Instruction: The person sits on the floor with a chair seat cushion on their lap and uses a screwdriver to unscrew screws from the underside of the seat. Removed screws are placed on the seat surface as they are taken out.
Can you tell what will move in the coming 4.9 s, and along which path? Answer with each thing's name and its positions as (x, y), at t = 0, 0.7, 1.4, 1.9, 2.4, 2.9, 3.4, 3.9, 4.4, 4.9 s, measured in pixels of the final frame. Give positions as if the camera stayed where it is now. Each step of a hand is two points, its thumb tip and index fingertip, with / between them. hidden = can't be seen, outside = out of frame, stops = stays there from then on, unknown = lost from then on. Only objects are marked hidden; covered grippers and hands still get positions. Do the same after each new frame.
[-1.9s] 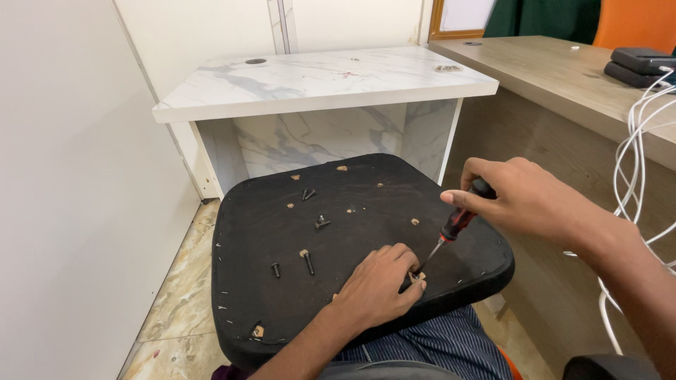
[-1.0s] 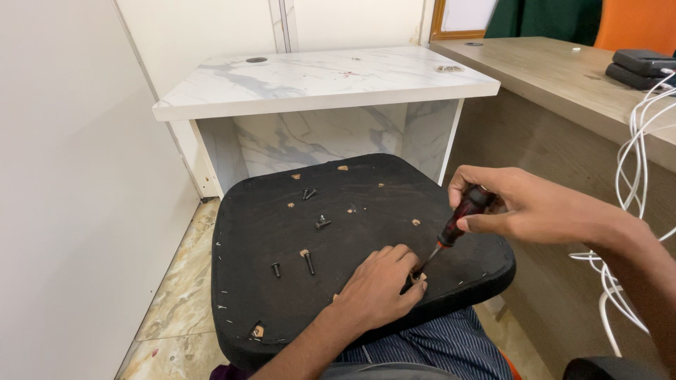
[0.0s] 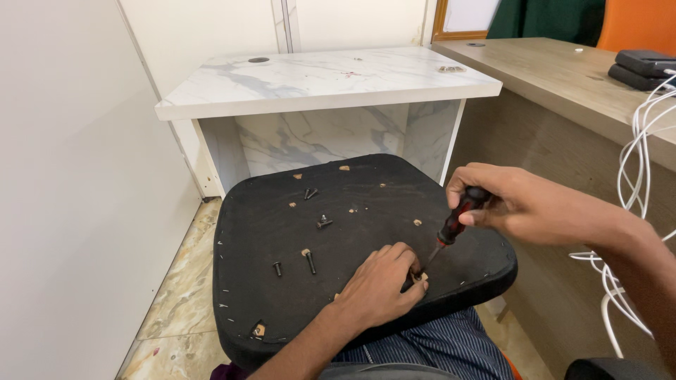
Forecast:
right hand: (451, 220)/(451, 208) (460, 208)/(470, 207) (455, 212)/(470, 206) (448, 219)/(454, 204) (456, 204)/(465, 198) (452, 200)/(474, 195) (446, 195)/(454, 188) (448, 208)/(463, 198) (439, 202)/(451, 189) (437, 213)/(445, 203)

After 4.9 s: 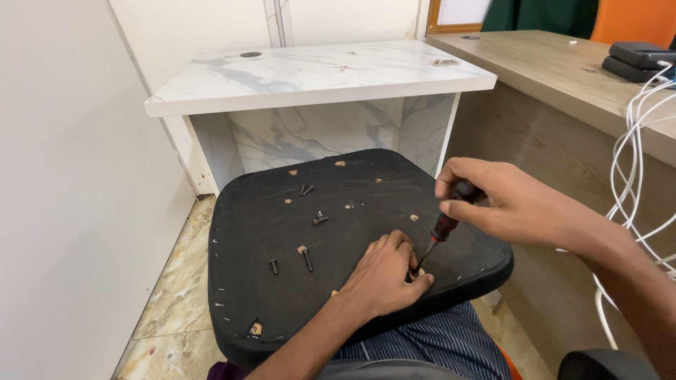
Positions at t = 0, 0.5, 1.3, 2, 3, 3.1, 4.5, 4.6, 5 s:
right hand: (435, 209)/(443, 200) (432, 199)/(443, 190) (455, 203)/(471, 196) (431, 228)/(430, 213) (446, 214)/(452, 205) (442, 221)/(437, 212) (452, 201)/(470, 199) (439, 212)/(442, 199) (459, 205)/(474, 201)

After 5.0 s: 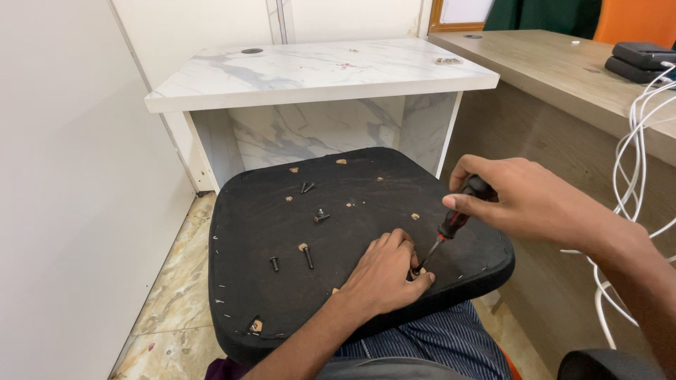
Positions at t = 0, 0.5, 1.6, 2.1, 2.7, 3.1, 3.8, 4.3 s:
right hand: (460, 205)/(475, 201) (461, 202)/(479, 198) (455, 189)/(463, 186) (450, 214)/(459, 201) (449, 211)/(464, 205) (452, 227)/(445, 205) (449, 214)/(459, 198) (441, 230)/(443, 208)

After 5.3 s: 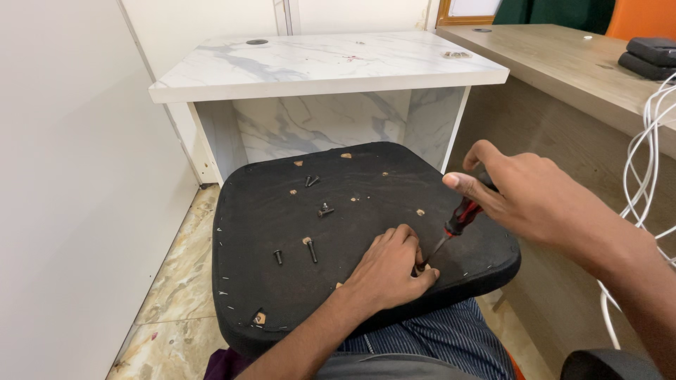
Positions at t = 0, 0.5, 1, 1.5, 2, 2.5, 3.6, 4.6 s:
red and black screwdriver: (459, 218) (452, 222) (453, 231) (457, 226) (460, 221) (452, 222) (433, 195) (416, 213)
left hand: (433, 276)/(415, 267) (435, 276)/(413, 268) (433, 276)/(413, 267) (434, 275)/(413, 266) (434, 277)/(415, 267) (434, 277)/(414, 266) (428, 266)/(415, 260) (402, 283)/(377, 300)
right hand: (458, 186)/(488, 187) (454, 203)/(457, 196) (451, 226)/(456, 216) (460, 215)/(475, 205) (463, 200)/(478, 188) (444, 207)/(464, 196) (447, 204)/(449, 187) (465, 296)/(468, 312)

